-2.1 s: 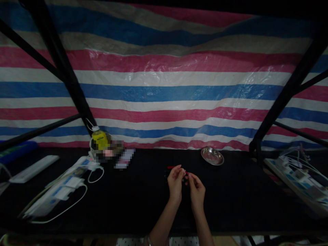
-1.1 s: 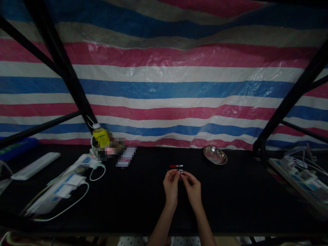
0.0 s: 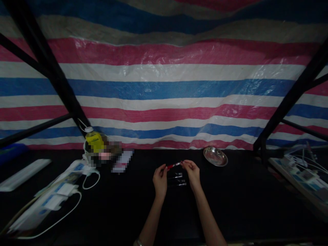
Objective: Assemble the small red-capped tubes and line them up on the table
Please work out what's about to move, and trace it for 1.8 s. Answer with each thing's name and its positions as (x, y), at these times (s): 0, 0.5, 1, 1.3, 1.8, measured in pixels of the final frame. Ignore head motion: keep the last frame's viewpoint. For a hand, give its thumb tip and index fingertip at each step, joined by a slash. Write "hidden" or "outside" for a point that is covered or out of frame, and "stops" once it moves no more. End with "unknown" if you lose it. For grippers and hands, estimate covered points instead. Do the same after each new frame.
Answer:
left hand: (167, 167)/(166, 165) (166, 168)/(164, 166) (167, 173)/(166, 172) (166, 167)/(165, 165) (165, 168)/(167, 167)
right hand: (183, 162)/(184, 162) (181, 164)/(179, 161) (175, 166)/(172, 159) (177, 165)/(175, 163) (177, 168)/(176, 167)

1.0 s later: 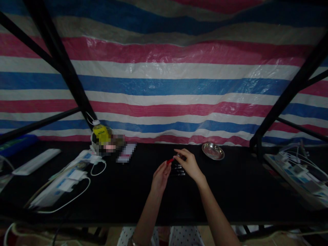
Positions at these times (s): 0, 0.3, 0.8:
right hand: (174, 156)/(172, 150) (176, 157)/(175, 155) (176, 161)/(175, 160)

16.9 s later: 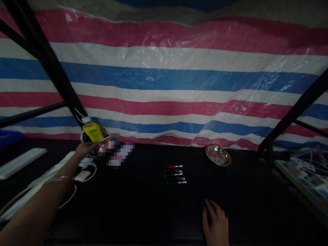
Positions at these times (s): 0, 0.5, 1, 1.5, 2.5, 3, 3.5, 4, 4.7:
black pen-like tube: (177, 182) (177, 182) (177, 182) (177, 182) (183, 181) (175, 189) (175, 183) (176, 181) (174, 184)
right hand: (203, 210)/(205, 201) (203, 210)/(205, 200) (203, 210)/(204, 200) (192, 193)/(192, 184) (186, 182)/(184, 181) (180, 192)/(178, 192) (182, 186)/(179, 184) (196, 174)/(192, 174) (192, 172)/(193, 167)

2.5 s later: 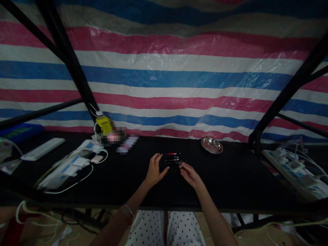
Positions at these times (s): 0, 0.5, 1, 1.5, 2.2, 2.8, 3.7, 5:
black pen-like tube: (173, 162) (173, 162) (173, 162) (173, 162) (173, 162) (175, 163) (186, 152) (182, 172)
black pen-like tube: (180, 163) (173, 169) (173, 165) (174, 164) (172, 167) (173, 168) stops
left hand: (167, 167)/(162, 154) (167, 169)/(169, 161) (165, 166)/(169, 162) (168, 167)/(171, 164) (168, 169)/(171, 167) (168, 167)/(170, 164) (163, 161)/(163, 154) (171, 168)/(172, 165)
right hand: (182, 164)/(181, 164) (176, 170)/(175, 172) (179, 167)/(176, 166) (191, 158)/(188, 160) (188, 159)/(189, 155) (180, 163)/(180, 161) (188, 154)/(187, 154) (180, 158)/(177, 159)

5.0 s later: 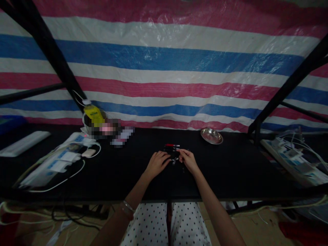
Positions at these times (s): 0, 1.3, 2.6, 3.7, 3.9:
black pen-like tube: (182, 164) (176, 152) stops
left hand: (170, 160)/(171, 156) (170, 160)/(175, 156) (174, 156)/(180, 152) (181, 159)/(176, 155) (178, 155)/(176, 152)
right hand: (180, 150)/(176, 151) (184, 151)/(184, 152) (184, 151)/(185, 148) (181, 153)/(178, 150) (181, 153)/(178, 150)

